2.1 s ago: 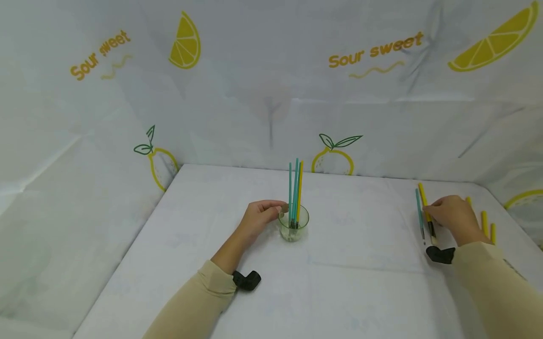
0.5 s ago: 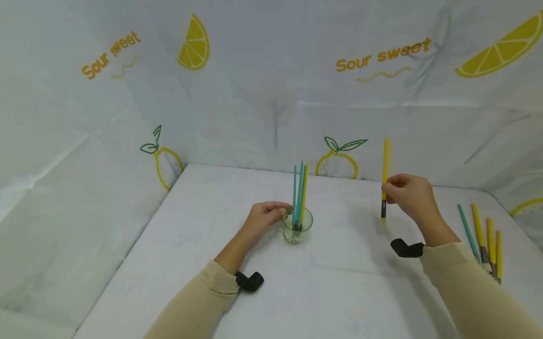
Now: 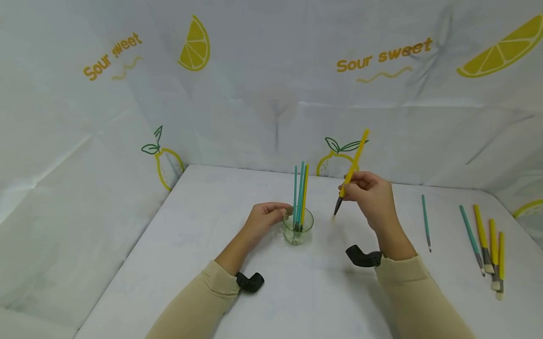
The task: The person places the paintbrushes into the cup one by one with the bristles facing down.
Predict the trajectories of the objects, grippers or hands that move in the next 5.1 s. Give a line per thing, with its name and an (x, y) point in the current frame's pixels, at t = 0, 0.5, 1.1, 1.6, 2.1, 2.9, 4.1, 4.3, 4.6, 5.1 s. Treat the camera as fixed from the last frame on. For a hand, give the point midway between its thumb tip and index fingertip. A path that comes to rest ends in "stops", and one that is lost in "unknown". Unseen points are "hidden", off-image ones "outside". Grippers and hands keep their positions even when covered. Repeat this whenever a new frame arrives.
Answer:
long yellow paintbrush: (350, 175) (324, 174) (312, 188) (305, 195) (302, 197) (296, 198) stops
right hand: (352, 181) (327, 181) (316, 193) (311, 200) (307, 203) stops

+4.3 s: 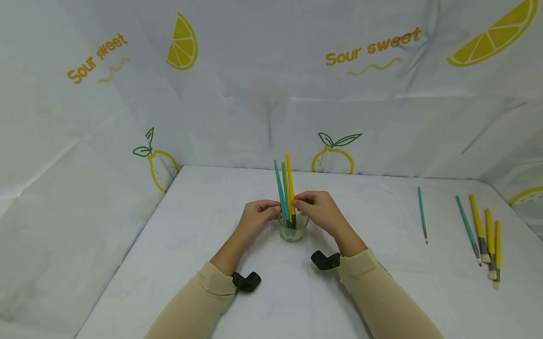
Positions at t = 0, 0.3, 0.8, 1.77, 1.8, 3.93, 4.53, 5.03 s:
right hand: (298, 202) (299, 201) (301, 200) (383, 178) (388, 179) unknown

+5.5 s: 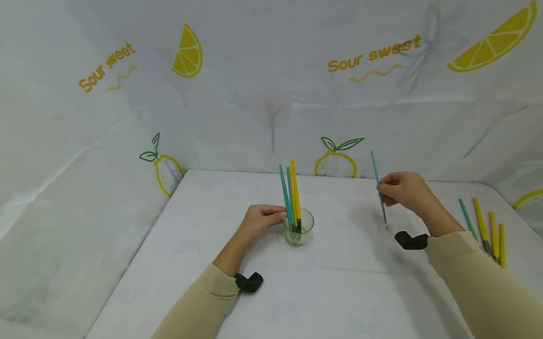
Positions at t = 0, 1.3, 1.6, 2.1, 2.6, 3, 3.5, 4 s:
thin teal paintbrush: (379, 190) (308, 193) (303, 198) stops
right hand: (384, 189) (314, 193) (309, 199) stops

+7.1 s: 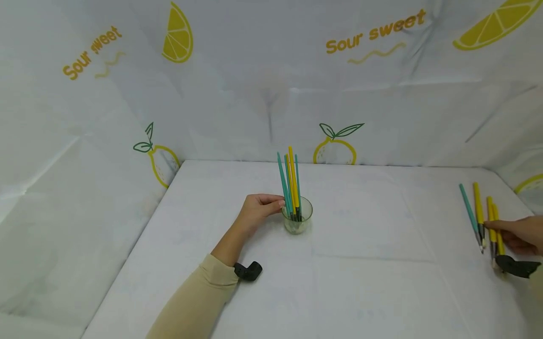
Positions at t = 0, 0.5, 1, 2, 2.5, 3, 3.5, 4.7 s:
slim yellow flat paintbrush: hidden hidden hidden (357, 183) (325, 168) (310, 179) (307, 183) (302, 187)

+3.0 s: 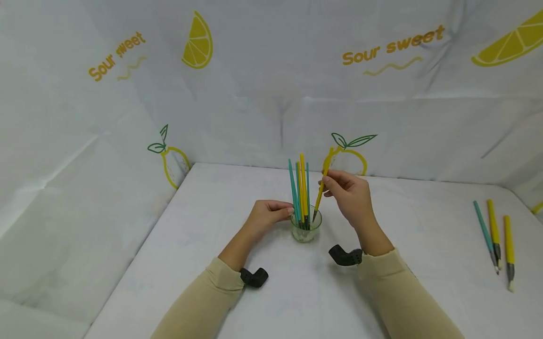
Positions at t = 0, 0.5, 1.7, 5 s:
slim yellow flat paintbrush: (322, 187) (318, 192) (312, 195) (312, 196)
right hand: (330, 176) (324, 181) (317, 190) unknown

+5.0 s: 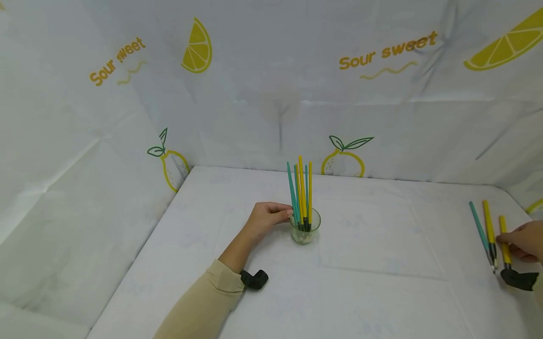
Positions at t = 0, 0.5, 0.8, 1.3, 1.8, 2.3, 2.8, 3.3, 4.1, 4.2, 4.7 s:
wide yellow flat paintbrush: hidden hidden hidden (442, 208) (397, 202) (354, 192) (339, 182) (329, 178) (314, 193) stops

